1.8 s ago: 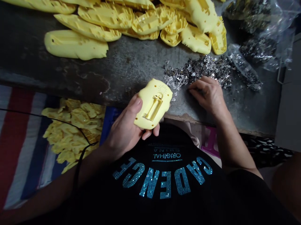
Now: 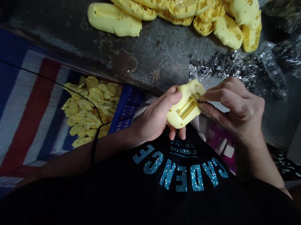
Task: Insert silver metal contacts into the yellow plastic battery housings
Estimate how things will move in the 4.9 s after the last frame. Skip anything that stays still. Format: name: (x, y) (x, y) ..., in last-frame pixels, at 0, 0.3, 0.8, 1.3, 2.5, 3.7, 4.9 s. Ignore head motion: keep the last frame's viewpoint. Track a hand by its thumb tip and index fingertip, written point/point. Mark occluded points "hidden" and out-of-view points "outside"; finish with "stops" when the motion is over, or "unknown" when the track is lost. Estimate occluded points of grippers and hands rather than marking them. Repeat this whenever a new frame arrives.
yellow plastic battery housing: (186, 104) (188, 105) (187, 104) (203, 96) (221, 115) hidden hidden
yellow plastic battery housing: (189, 6) (189, 6) (189, 6) (189, 6) (189, 6) (189, 6) (169, 92)
left hand: (189, 91)/(196, 94) (189, 92)/(199, 94) (186, 92)/(197, 93) (208, 109)/(210, 86) (206, 145)/(215, 114) unknown
right hand: (202, 105)/(196, 101) (203, 106)/(194, 102) (207, 107)/(201, 99) (199, 106)/(207, 81) (225, 122)/(248, 93) (198, 8)/(199, 13) (236, 103)/(233, 103)

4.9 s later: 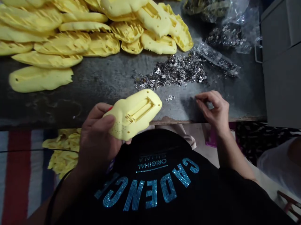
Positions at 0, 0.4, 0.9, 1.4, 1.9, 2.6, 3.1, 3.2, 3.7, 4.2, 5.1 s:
yellow plastic battery housing: (133, 114) (134, 119) (149, 120) (154, 122) (155, 123) (156, 121) (162, 116) (163, 117) (173, 127) (183, 138) (154, 124)
small silver metal contact: hidden (174, 96) (169, 103) (161, 111) (160, 112) (159, 114) hidden hidden hidden hidden hidden
left hand: (121, 114)/(115, 113) (113, 111)/(115, 114) (131, 116)/(129, 117) (129, 121)/(126, 123) (130, 129)/(126, 129) (128, 126)/(125, 127) (149, 140)/(137, 138) (151, 140)/(140, 133) (169, 158)/(167, 130) (173, 180)/(180, 125) (136, 117)/(139, 122)
right hand: (194, 101)/(192, 101) (177, 98)/(175, 96) (171, 105)/(170, 104) (167, 115)/(162, 116) (166, 116)/(160, 117) (169, 118)/(157, 114) (158, 121)/(157, 105) (161, 119)/(158, 104) (172, 120)/(171, 104) (178, 130)/(179, 113) (152, 137)/(149, 110)

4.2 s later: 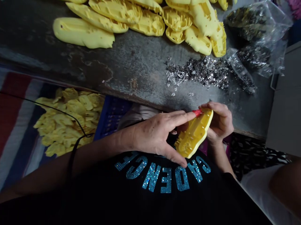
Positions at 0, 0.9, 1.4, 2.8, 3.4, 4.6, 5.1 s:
yellow plastic battery housing: (194, 133) (166, 114) hidden (147, 96) (160, 105) (158, 114) (156, 113)
small silver metal contact: hidden hidden hidden hidden (174, 109) (162, 104) (161, 102)
left hand: (185, 164)/(205, 118) (174, 98)/(169, 103) unknown
right hand: (199, 123)/(208, 107) (177, 121)/(179, 96) (178, 110)/(178, 104) (180, 113)/(177, 112) (175, 112)/(177, 110) (159, 107)/(164, 104) (173, 104)/(160, 105)

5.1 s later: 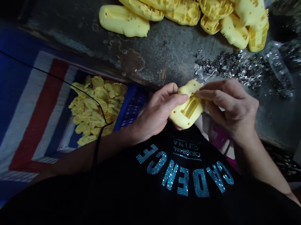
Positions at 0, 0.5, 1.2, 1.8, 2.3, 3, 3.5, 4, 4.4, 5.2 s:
yellow plastic battery housing: (187, 105) (193, 106) (212, 101) (203, 103) (160, 80) (180, 86) (192, 94) (192, 103) (192, 111) (194, 110)
small silver metal contact: (193, 95) (201, 99) hidden hidden hidden hidden hidden hidden hidden hidden
small silver metal contact: hidden hidden hidden hidden hidden (210, 90) (211, 95) (207, 105) (207, 106) (203, 102)
left hand: (192, 96)/(177, 100) (198, 102)/(181, 104) (210, 115)/(205, 101) (199, 111)/(197, 111) (157, 89)/(154, 89) (174, 87)/(173, 93) (190, 93)/(184, 101) unknown
right hand: (205, 98)/(193, 97) (202, 100)/(202, 82) (209, 106)/(221, 84) (204, 106)/(229, 79) (197, 75)/(199, 78) (210, 90)/(208, 92) (211, 100)/(213, 98) (208, 110)/(210, 106) (210, 112)/(208, 108) (217, 106)/(213, 102)

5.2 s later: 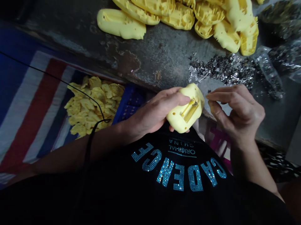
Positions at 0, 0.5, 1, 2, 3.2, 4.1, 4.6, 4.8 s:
yellow plastic battery housing: (186, 109) (190, 109) (194, 108) (196, 104) (199, 103) (199, 103) (199, 101) (204, 104)
small silver metal contact: (194, 102) (198, 102) (204, 106) (203, 107) (205, 110) (205, 109) (204, 109) hidden
left hand: (195, 97)/(194, 103) (200, 99)/(197, 100) (203, 104)/(201, 101) (198, 109)/(201, 94) (197, 111)/(202, 94) (200, 111)/(202, 94) (199, 110)/(204, 93) (198, 115)/(212, 97)
right hand: (209, 106)/(204, 101) (202, 114)/(200, 102) (210, 104)/(206, 86) (203, 113)/(209, 85) (204, 111)/(208, 116) (204, 111)/(207, 112) (205, 112)/(207, 114) (202, 110)/(205, 113)

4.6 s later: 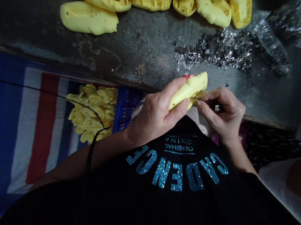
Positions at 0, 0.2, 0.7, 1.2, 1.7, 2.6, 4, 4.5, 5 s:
yellow plastic battery housing: (189, 91) (194, 94) (192, 93) (195, 95) (188, 95) (188, 98) (175, 96) hidden hidden
yellow plastic battery housing: (214, 11) (214, 11) (214, 11) (214, 11) (214, 11) (214, 11) (214, 11) (212, 10) (200, 16)
left hand: (189, 101)/(192, 81) (190, 107)/(201, 84) (188, 105)/(198, 83) (189, 107)/(199, 86) (187, 101)/(191, 83) (190, 101)/(191, 86) (154, 110)/(156, 100) unknown
right hand: (197, 102)/(200, 104) (194, 101)/(198, 103) (193, 100)/(203, 105) (191, 103)/(203, 106) (200, 97)/(202, 100) (204, 102)/(208, 86) (192, 96)/(204, 55) outside/(193, 1) (225, 17)/(221, 36)

